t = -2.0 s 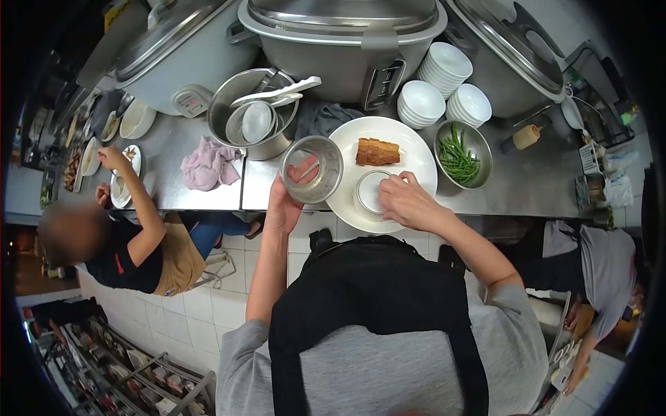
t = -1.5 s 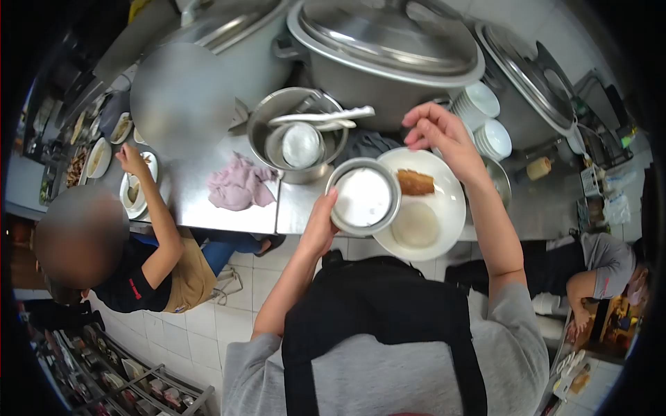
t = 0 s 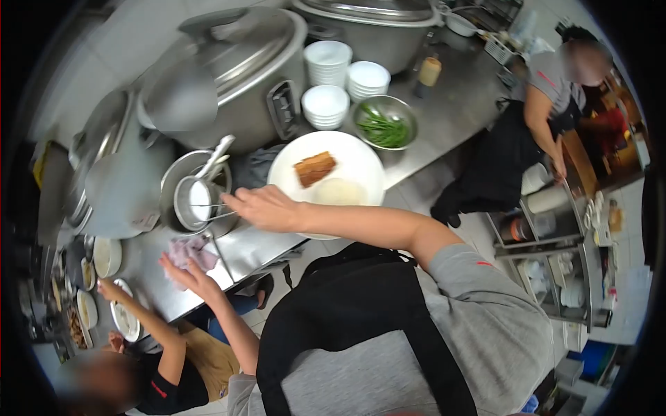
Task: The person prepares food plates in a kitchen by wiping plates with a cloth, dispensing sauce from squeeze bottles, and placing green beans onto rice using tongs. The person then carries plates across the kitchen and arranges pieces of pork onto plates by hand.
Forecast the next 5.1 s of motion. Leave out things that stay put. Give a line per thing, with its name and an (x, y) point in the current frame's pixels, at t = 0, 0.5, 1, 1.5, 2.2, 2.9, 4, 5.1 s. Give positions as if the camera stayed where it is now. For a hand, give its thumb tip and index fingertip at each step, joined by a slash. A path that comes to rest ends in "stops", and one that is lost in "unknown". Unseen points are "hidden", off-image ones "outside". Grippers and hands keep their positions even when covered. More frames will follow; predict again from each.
metal tongs: (216, 210) (404, 119) (397, 113) (390, 82) (336, 171) (343, 182) (396, 110) (349, 178)
pair of green beans: hidden hidden hidden (371, 89) (335, 196) stops
left hand: (187, 254)/(163, 252) (251, 229)/(223, 234) (266, 211)/(234, 221) (264, 213)/(232, 223) unknown
right hand: (245, 209)/(230, 190) (427, 127)/(422, 124) (405, 111)/(408, 110) (407, 84)/(408, 81) (354, 162)/(352, 158) (359, 175)/(363, 169) (408, 107)/(412, 103) (369, 166)/(373, 157)

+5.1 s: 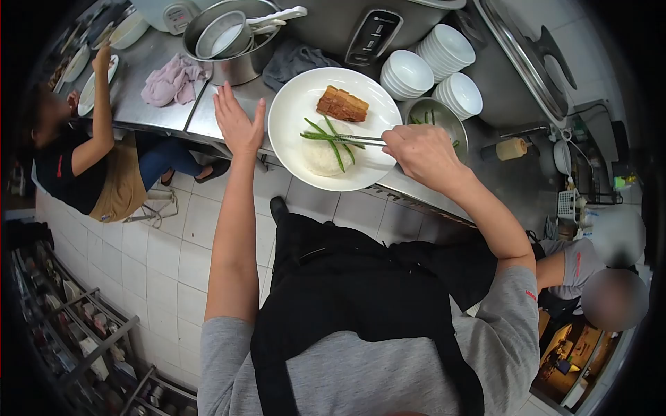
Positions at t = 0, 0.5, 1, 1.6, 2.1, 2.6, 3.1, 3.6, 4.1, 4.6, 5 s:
white plate with rice and pork: (335, 129) (335, 129) (335, 129) (335, 129) (335, 129) (335, 129) (335, 129) (335, 129) (335, 129) (332, 131) (320, 129)
metal tongs: (362, 140) (457, 110) (453, 139) (368, 128) (365, 126) (367, 123) (477, 143) (231, 32) (247, 26) stops
sauce squeeze bottle: (507, 150) (507, 150) (507, 150) (507, 150) (507, 150) (507, 150) (507, 150) (507, 150) (507, 150) (506, 150) (521, 171)
pair of green beans: (335, 145) (335, 145) (335, 145) (335, 145) (335, 145) (335, 145) (335, 145) (335, 145) (335, 145) (327, 145) (321, 151)
pair of green beans: (328, 138) (333, 144) (333, 144) (333, 144) (333, 144) (333, 144) (333, 144) (333, 144) (333, 144) (328, 146) (321, 151)
right hand: (389, 147)/(402, 144) (473, 121)/(479, 121) (468, 147)/(474, 147) (395, 131)/(403, 125) (391, 126)/(397, 121) (394, 128)/(397, 121) (477, 160)/(483, 156) (247, 20)/(249, 19) outside (503, 143)/(521, 155) (521, 163)/(535, 172)

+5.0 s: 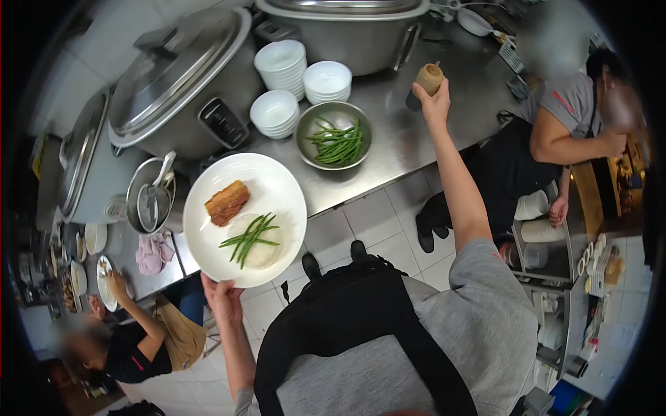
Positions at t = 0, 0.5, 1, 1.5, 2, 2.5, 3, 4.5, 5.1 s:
white plate with rice and pork: (245, 219) (409, 135) (447, 107) (449, 93) (442, 93) stops
metal tongs: (152, 198) (152, 198) (152, 198) (152, 198) (152, 198) (152, 198) (152, 198) (135, 174) (123, 203)
sauce squeeze bottle: (425, 85) (511, 170) (486, 140) (484, 118) (493, 123) (485, 117) (291, 94) (234, 165) (234, 165)
pair of green beans: (249, 239) (413, 149) (455, 116) (458, 100) stops
pair of green beans: (250, 238) (414, 148) (457, 116) (460, 100) stops
left hand: (230, 278)/(212, 257) (365, 172)/(357, 144) (433, 127)/(415, 109) (444, 114)/(418, 105) (402, 176)/(394, 153) (315, 203)/(306, 179) (244, 265)/(229, 238) (123, 167)/(118, 161) (163, 208)/(144, 181)
right hand: (416, 81)/(437, 72) (503, 172)/(523, 148) (485, 150)/(498, 131) (487, 127)/(495, 112) (488, 117)/(487, 105) (477, 118)/(487, 104) (278, 102)/(286, 55) (232, 223)/(225, 196) (155, 184)/(151, 181)

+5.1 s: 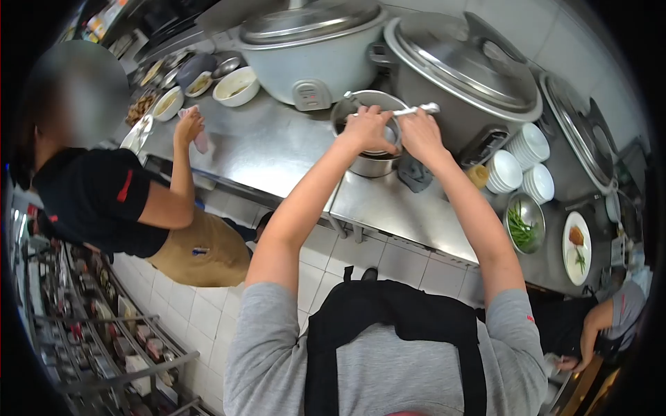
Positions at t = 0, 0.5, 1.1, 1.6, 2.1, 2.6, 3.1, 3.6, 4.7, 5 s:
gray cloth: (415, 174) (415, 174) (415, 174) (433, 165) (435, 184) (430, 197) (387, 277) hidden hidden hidden
left hand: (395, 150)/(391, 110) (387, 148)/(383, 98) (382, 152)/(390, 101) (436, 184)/(441, 164) (410, 260)/(408, 241) (321, 394)/(316, 394) (253, 386)/(241, 380) (223, 397)/(221, 397) (101, 301)/(101, 300) (125, 325)/(128, 327)
right hand: (406, 126)/(402, 119) (439, 177)/(437, 167) (431, 229)/(431, 215) (518, 264)/(516, 265) (432, 223)/(427, 208) (413, 194)/(414, 182) (283, 366)/(270, 354) (206, 320)/(207, 313) (140, 264)/(144, 262) (129, 252)/(132, 248)

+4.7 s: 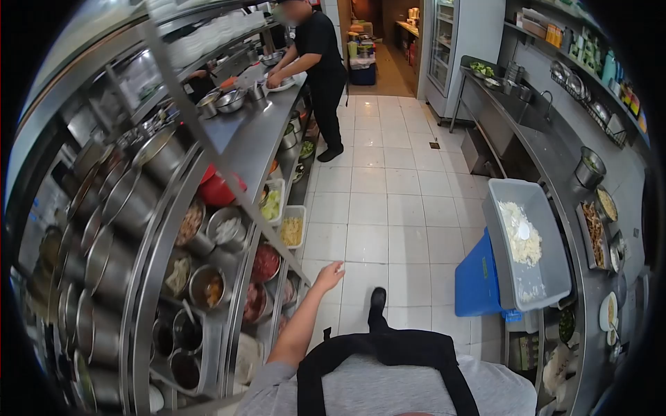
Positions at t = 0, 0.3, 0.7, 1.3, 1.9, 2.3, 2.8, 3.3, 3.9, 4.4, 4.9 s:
white plate with pork and metal mold: hidden (280, 82) (280, 82) (280, 82) (280, 82) (279, 83) (279, 84) (287, 84) (326, 99) (358, 139) (423, 197)
white plate with pork and metal mold: hidden hidden (277, 74) (277, 74) (277, 74) (277, 74) (281, 66) (278, 74) (293, 78) (298, 113) (339, 184)
chopped pork pieces: hidden hidden hidden (274, 76) (274, 76) (273, 77) (277, 68) (273, 76) (289, 81) (298, 119) (351, 191)
left hand: (344, 269)/(341, 259) (304, 298)/(299, 300) (319, 227)/(321, 233) (323, 71)/(326, 73) (290, 85)/(291, 88) (290, 86)/(285, 90) (288, 89)/(285, 91) (297, 87)/(291, 92) (348, 100)/(340, 109) (383, 133)/(380, 145) (431, 171)/(436, 187)
right hand: (457, 354)/(461, 358) (432, 276)/(438, 278) (368, 138)/(369, 142) (332, 72)/(325, 77) (305, 68)/(303, 72) (287, 74)/(286, 79) (291, 71)/(284, 73) (288, 73)/(286, 75) (306, 75)/(303, 77) (313, 100)/(305, 104) (327, 161)/(320, 174)

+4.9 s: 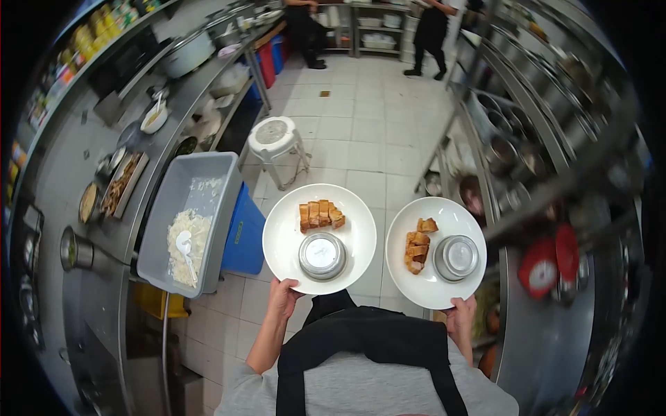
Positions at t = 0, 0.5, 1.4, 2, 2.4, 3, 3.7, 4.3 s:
white plate with pork and metal mold: (319, 238) (267, 128) (242, 73) (203, 86) (195, 98) (192, 99) (188, 81) (188, 81)
white plate with pork and metal mold: (436, 253) (352, 99) (286, 39) (234, 44) (221, 53) (214, 57) stops
chopped pork pieces: (418, 246) (338, 101) (278, 42) (229, 49) (216, 59) (209, 62) stops
left hand: (295, 279)/(292, 263) (254, 148)/(252, 146) (245, 74)/(241, 78) (209, 84)/(207, 88) (201, 92)/(199, 96) (190, 94)/(192, 98) (213, 60)/(200, 60) (213, 62)/(197, 61)
right hand: (454, 296)/(459, 278) (379, 120)/(380, 114) (304, 38)/(302, 38) (250, 36)/(248, 38) (234, 45)/(232, 47) (230, 47)/(231, 50) (207, 59)/(206, 59) (207, 60)/(206, 59)

